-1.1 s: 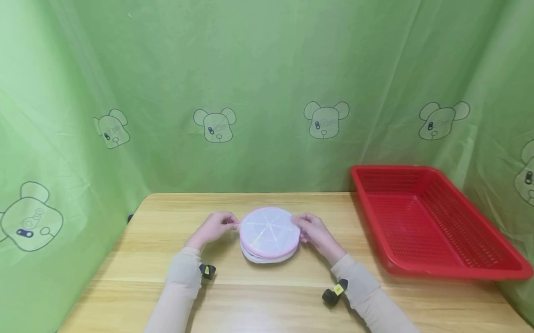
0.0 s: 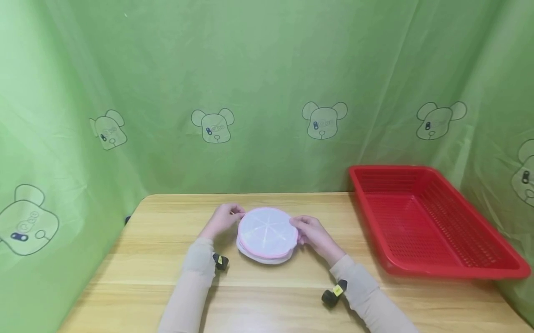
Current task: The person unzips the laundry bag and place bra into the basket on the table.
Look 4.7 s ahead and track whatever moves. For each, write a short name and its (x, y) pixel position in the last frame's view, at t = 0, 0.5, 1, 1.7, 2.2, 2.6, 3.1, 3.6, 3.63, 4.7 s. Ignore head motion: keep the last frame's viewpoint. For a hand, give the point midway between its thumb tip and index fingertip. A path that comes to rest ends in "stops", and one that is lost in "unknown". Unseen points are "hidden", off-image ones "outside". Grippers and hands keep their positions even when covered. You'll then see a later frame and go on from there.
left hand: (258, 214) (259, 213) (258, 214) (254, 217) (253, 219) (252, 220) (251, 223) stops

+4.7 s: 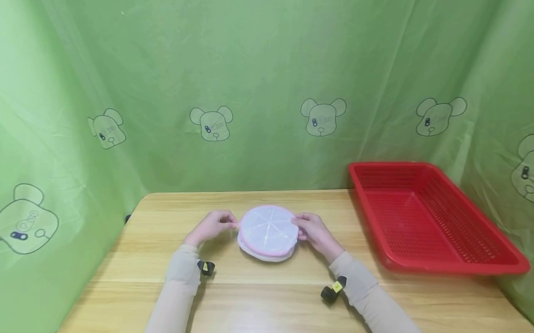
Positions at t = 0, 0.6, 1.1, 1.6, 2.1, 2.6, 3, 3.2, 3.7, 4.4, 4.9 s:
left hand: (251, 225) (252, 221) (256, 216) (260, 212) (261, 210) (260, 211) (258, 213) (257, 213) (256, 215) (254, 218) (254, 220)

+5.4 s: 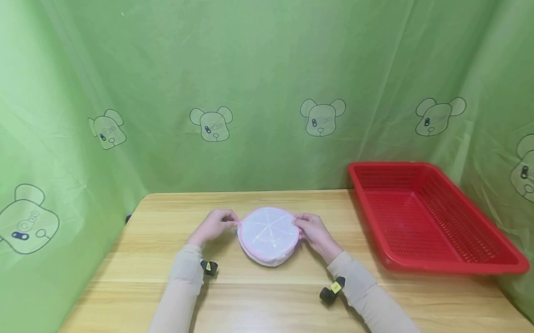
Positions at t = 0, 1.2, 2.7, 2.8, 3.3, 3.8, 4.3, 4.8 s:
left hand: (252, 223) (252, 225) (261, 212) (261, 212) (262, 212) (261, 213) (259, 215) (258, 216)

